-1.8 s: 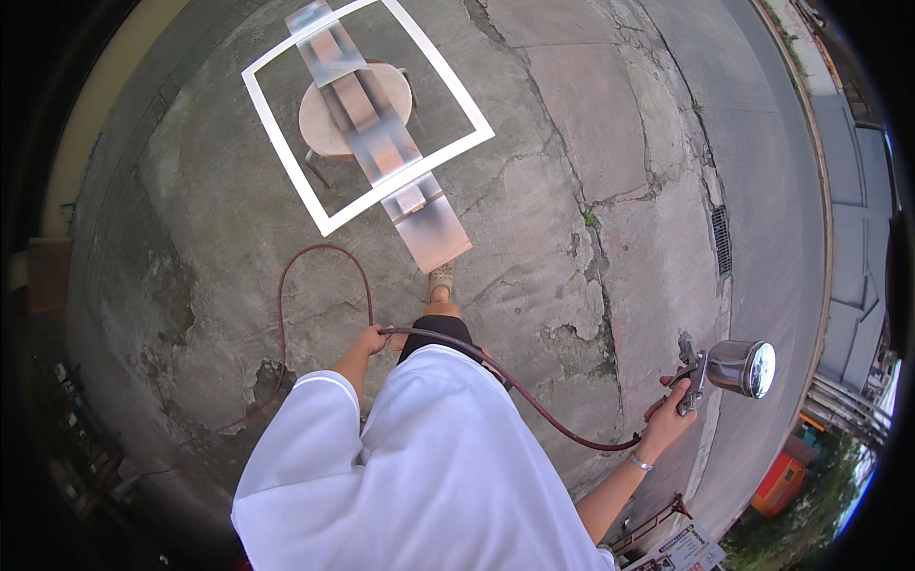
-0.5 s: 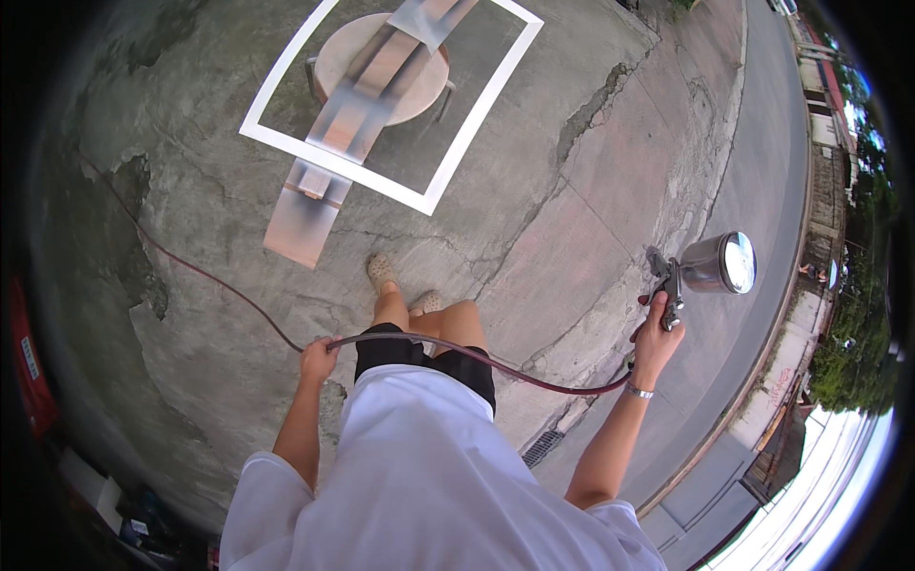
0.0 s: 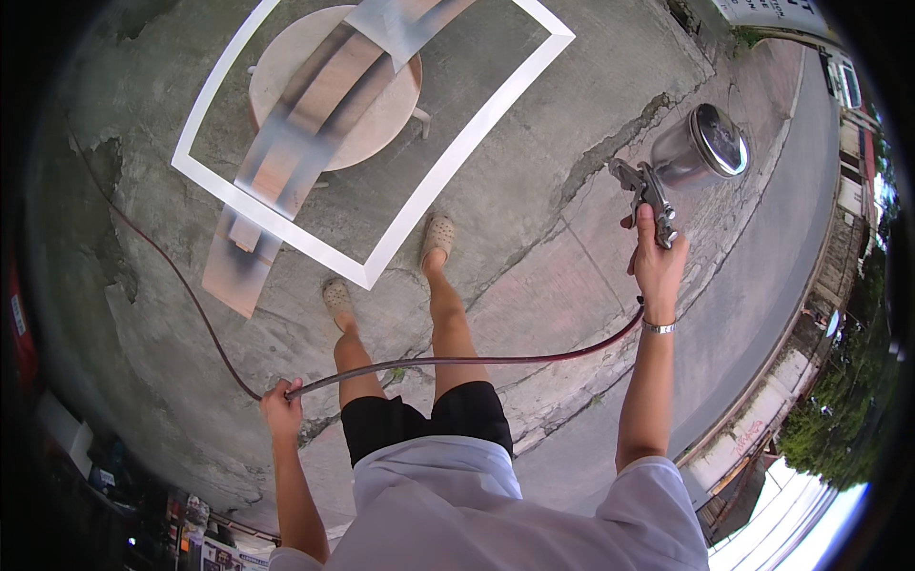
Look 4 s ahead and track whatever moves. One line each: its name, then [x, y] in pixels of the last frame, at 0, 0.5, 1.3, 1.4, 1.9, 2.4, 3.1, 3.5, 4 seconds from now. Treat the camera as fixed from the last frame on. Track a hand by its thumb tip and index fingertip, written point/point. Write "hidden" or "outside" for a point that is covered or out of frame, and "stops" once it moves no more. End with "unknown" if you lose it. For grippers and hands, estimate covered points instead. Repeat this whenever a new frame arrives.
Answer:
metal paint spray gun with cup: [669, 170] [665, 31] [538, 153] [519, 175] [428, 307] [616, 180] [670, 70] [606, 129] [666, 53]
dark red air hose: [457, 361] [505, 284] [456, 383] [448, 393] [399, 439] [472, 372] [521, 311] [491, 380] [505, 281]
left hand: [297, 381]/[290, 393] [342, 385]/[337, 390] [296, 411]/[292, 419] [291, 417]/[287, 425] [271, 426]/[271, 435] [330, 400]/[323, 412] [362, 375]/[357, 386] [330, 386]/[325, 402] [348, 376]/[345, 383]
right hand: [641, 204]/[630, 225] [635, 50]/[639, 69] [519, 191]/[531, 206] [501, 216]/[513, 228] [426, 354]/[439, 342] [586, 208]/[586, 210] [655, 76]/[649, 93] [592, 158]/[589, 170] [647, 59]/[639, 71]

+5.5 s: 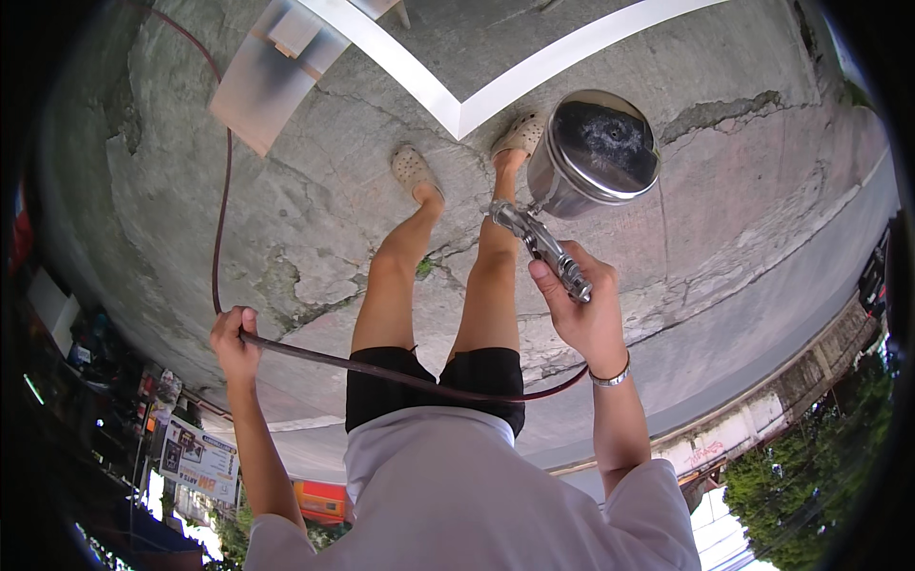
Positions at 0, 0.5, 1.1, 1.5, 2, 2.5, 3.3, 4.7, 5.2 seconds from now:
metal paint spray gun with cup: [559, 194] [746, 131] [535, 170] [691, 154] [846, 207] [829, 183] [642, 76] [722, 123] [572, 191]
dark red air hose: [407, 380] [451, 288] [394, 367] [411, 329] [461, 294] [482, 300] [444, 351] [483, 342] [444, 355]
left hand: [248, 308]/[248, 318] [250, 310]/[251, 319] [247, 302]/[246, 312] [263, 286]/[255, 281] [267, 275]/[263, 280] [260, 282]/[256, 293] [260, 284]/[254, 301] [283, 293]/[276, 313] [261, 304]/[261, 320]
right hand: [531, 266]/[544, 261] [695, 133]/[685, 148] [512, 250]/[527, 228] [649, 217]/[655, 204] [807, 211]/[788, 218] [790, 176]/[764, 193] [609, 123]/[617, 142] [692, 156]/[684, 171] [557, 259]/[570, 254]

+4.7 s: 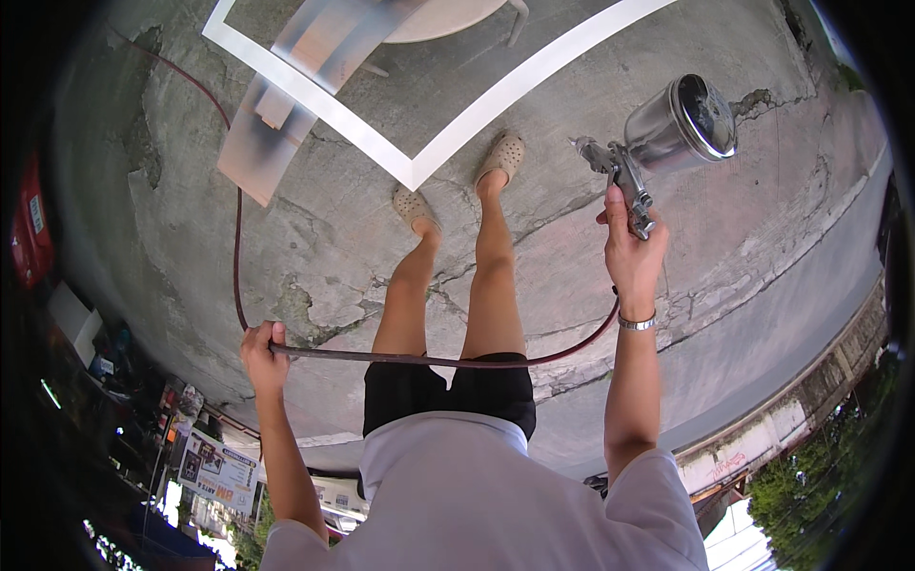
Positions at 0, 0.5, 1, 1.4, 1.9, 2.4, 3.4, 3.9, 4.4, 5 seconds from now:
metal paint spray gun with cup: [645, 147] [489, 237] [746, 72] [812, 42] hidden outside outside outside hidden hidden
dark red air hose: [443, 363] [413, 373] [516, 291] [556, 218] [447, 156] [317, 203] [308, 186] [321, 291] [420, 151] [491, 46]
left hand: [279, 322]/[275, 337] [264, 329]/[265, 341] [308, 320]/[302, 335] [336, 295]/[330, 312] [210, 267]/[217, 287] [140, 318]/[158, 324] [150, 320]/[168, 325] [170, 345]/[186, 350] [215, 316]/[230, 329] [232, 222]/[232, 245]
right hand: [608, 188]/[608, 202] [475, 296]/[494, 290] [716, 82]/[708, 100] [788, 29]/[775, 43] unknown

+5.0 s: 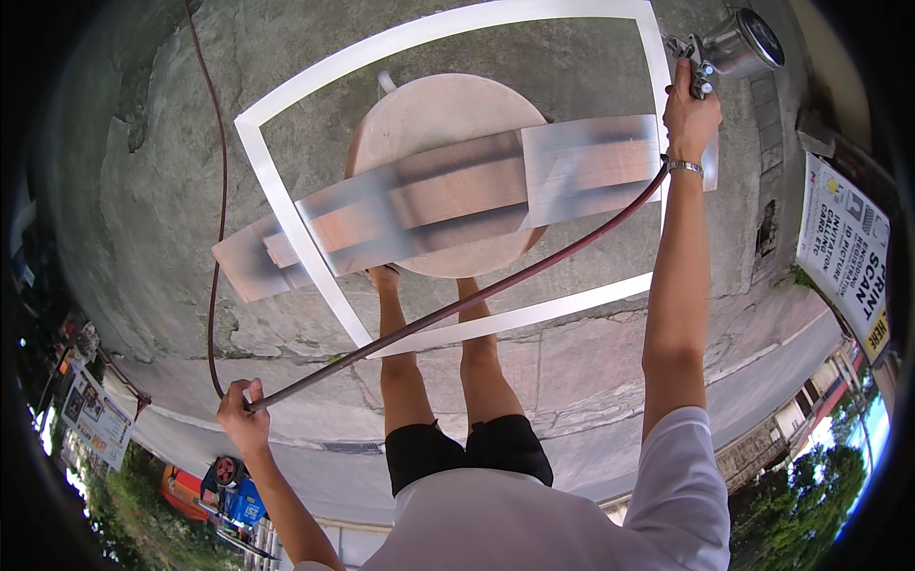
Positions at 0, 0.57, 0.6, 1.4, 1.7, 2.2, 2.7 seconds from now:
metal paint spray gun with cup: [716, 56] [585, 79] [568, 80] [281, 132] [507, 40] [667, 45] [316, 89]
dark red air hose: [465, 303] [398, 374] [394, 375] [331, 418] [394, 378] [418, 333] [330, 424]
left hand: [252, 379]/[248, 390] [180, 399]/[187, 398] [178, 399]/[184, 398] [177, 406]/[184, 406] [197, 404]/[202, 406] [207, 394]/[212, 400] [172, 415]/[180, 414]
right hand: [680, 59]/[677, 87] [544, 100]/[537, 124] [526, 102]/[521, 128] [266, 189]/[298, 188] [462, 80]/[480, 105] [611, 49]/[607, 76] [291, 144]/[323, 155]

